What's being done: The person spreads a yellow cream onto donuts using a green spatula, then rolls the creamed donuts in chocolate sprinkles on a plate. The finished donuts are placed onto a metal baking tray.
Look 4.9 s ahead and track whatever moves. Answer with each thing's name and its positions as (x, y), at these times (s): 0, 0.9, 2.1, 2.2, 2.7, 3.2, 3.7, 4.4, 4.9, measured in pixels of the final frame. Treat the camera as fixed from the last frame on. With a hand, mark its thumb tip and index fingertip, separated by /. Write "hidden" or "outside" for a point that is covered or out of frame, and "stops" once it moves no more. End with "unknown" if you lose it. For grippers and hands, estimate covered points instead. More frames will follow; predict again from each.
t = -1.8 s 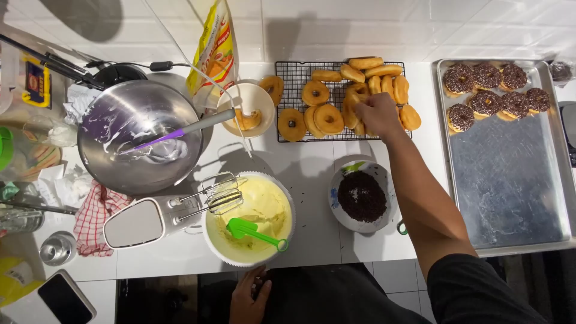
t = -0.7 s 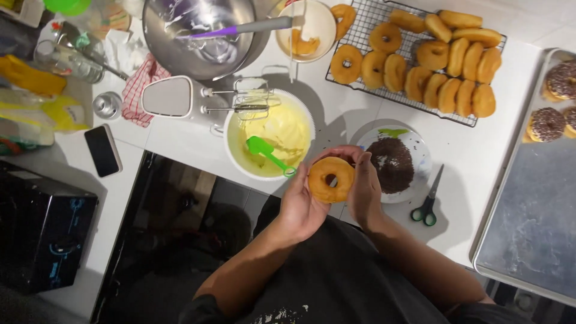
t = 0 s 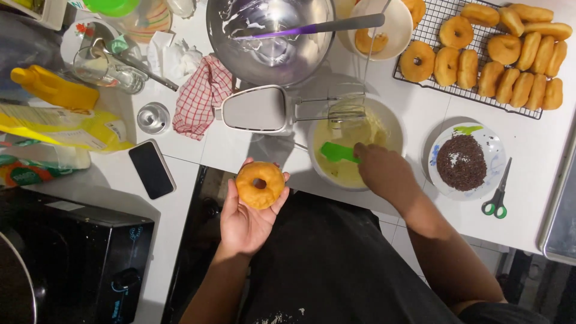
ring donut: (260, 184) (307, 154) (390, 152) (386, 162) (383, 161) (393, 186) (394, 192) (401, 182) (374, 183)
green spatula: (342, 154) (395, 171) (457, 190) (454, 166) (420, 188) (461, 187) (445, 193) (466, 176) (469, 191)
left hand: (231, 180)/(250, 159) (280, 138)/(317, 131) (392, 198)/(360, 132) (372, 179)/(376, 129) (364, 179)/(385, 132) (367, 157)/(402, 167) (376, 158)/(424, 175) (365, 172)/(401, 152) (345, 147)/(386, 157)
right hand: (364, 164)/(358, 156) (426, 183)/(410, 177) (478, 223)/(482, 207) (481, 199)/(478, 187) (459, 206)/(459, 199) (512, 208)/(508, 206) (499, 208)/(493, 205) (519, 205)/(512, 199) (533, 221)/(524, 212)

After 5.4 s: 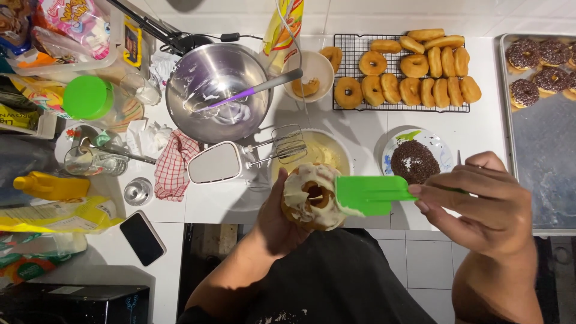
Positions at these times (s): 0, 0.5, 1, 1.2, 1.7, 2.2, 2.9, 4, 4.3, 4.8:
ring donut: (314, 196) (322, 209) (325, 192) (322, 191) (319, 178) (289, 176) (300, 174) (287, 171) (292, 168) (294, 159)
green spatula: (383, 193) (376, 204) (375, 198) (371, 202) (364, 209) (371, 164) (347, 153) (358, 168) (366, 219) (332, 201)
left hand: (282, 171)/(327, 171) (302, 173)/(347, 190) (292, 186)/(321, 167) (295, 189)/(319, 168) (294, 178)/(311, 163) (252, 175)/(292, 151) (262, 166)/(305, 150) (251, 160)/(303, 146) (252, 160)/(300, 144) (260, 174)/(296, 139)
right hand: (419, 195)/(415, 195) (421, 201)/(408, 198) (417, 201)/(411, 195) (412, 205)/(405, 200) (405, 217)/(398, 204) (399, 174)/(397, 162) (385, 163)/(378, 151) (385, 179)/(388, 174) (392, 219)/(390, 210) (356, 215)/(358, 205)

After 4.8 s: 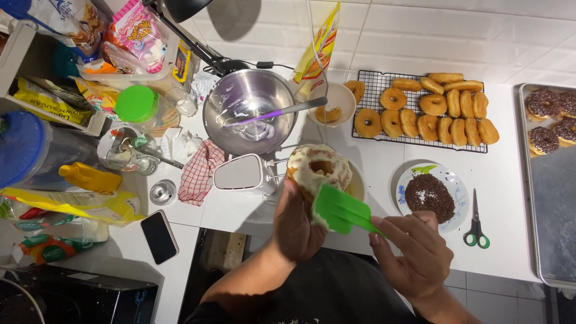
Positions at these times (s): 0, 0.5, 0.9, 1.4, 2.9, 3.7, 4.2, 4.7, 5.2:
ring donut: (320, 172) (313, 177) (313, 182) (322, 188) (299, 193) (279, 195) (415, 204) (437, 189) (420, 188)
green spatula: (351, 214) (394, 207) (395, 185) (388, 203) (399, 198) (327, 202) stops
plate of chocolate sprinkles: (432, 196) (432, 196) (432, 196) (432, 196) (432, 196) (427, 191) (424, 195) (414, 189) (414, 189)
left hand: (288, 181)/(323, 155) (281, 181)/(312, 156) (282, 186)/(311, 161) (289, 184)/(323, 169) (267, 196)/(297, 169) (265, 190)/(280, 176) (405, 205)/(410, 186) (443, 200)/(438, 177) (397, 240)/(387, 223)
right hand: (373, 231)/(376, 222) (415, 218)/(421, 215) (425, 202)/(426, 200) (418, 215)/(420, 212) (428, 210)/(428, 205) (442, 224)/(442, 222) (458, 218)/(459, 214) (521, 232)/(534, 223) (416, 201)/(420, 180)

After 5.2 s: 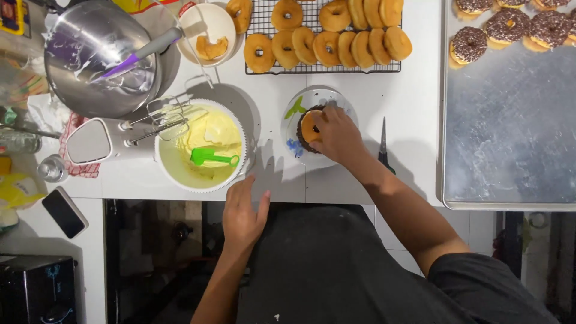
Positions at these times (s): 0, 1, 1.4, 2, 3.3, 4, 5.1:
ring donut: (315, 127) (315, 131) (319, 133) (327, 142) (302, 132) (314, 125) (307, 150)
left hand: (268, 192)/(255, 176) (243, 201)/(231, 184) (238, 203)/(230, 184) (224, 203)/(221, 180) (232, 205)/(223, 184) (231, 206)/(221, 183) (277, 146)/(300, 143)
right hand: (311, 143)/(315, 118) (309, 146)/(318, 122) (313, 144)/(327, 125) (345, 152)/(331, 136) (299, 146)/(301, 121) (311, 139)/(314, 113) (336, 152)/(314, 148)

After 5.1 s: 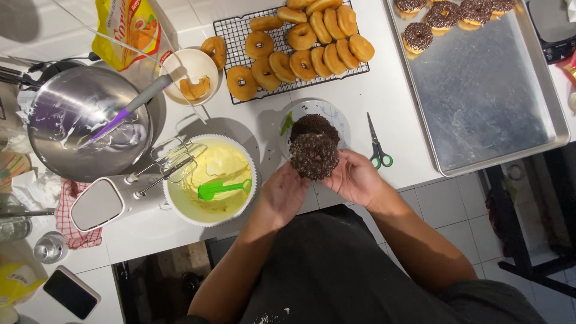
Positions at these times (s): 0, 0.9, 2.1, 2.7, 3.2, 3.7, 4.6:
ring donut: (314, 156) (289, 158) (316, 141) (309, 130) (308, 129) (302, 126) (327, 127)
left hand: (287, 159)/(307, 151) (275, 173)/(285, 155) (309, 141)/(317, 137) (297, 133)/(302, 130) (296, 134)/(299, 128) (301, 136)/(301, 137) (315, 137)/(320, 125)
right hand: (339, 151)/(319, 152) (303, 155)/(295, 137) (319, 121)/(314, 121) (321, 154)/(320, 142) (324, 131)/(318, 129) (338, 123)/(332, 105) (343, 123)/(338, 131)

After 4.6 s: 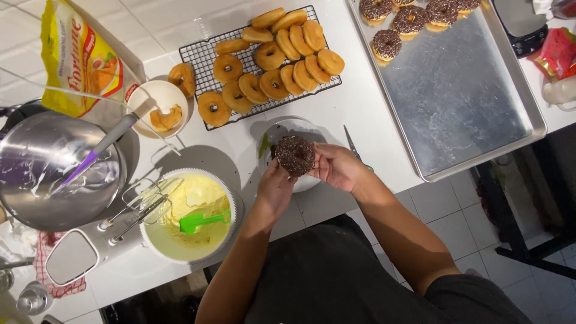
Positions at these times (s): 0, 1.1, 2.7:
ring donut: (294, 155) (433, 45) (462, 54)
left hand: (287, 161)/(292, 147) (273, 194)/(270, 187) (292, 178)/(286, 159)
right hand: (314, 144)/(310, 152) (444, 46)/(443, 44) (296, 181)/(292, 159)

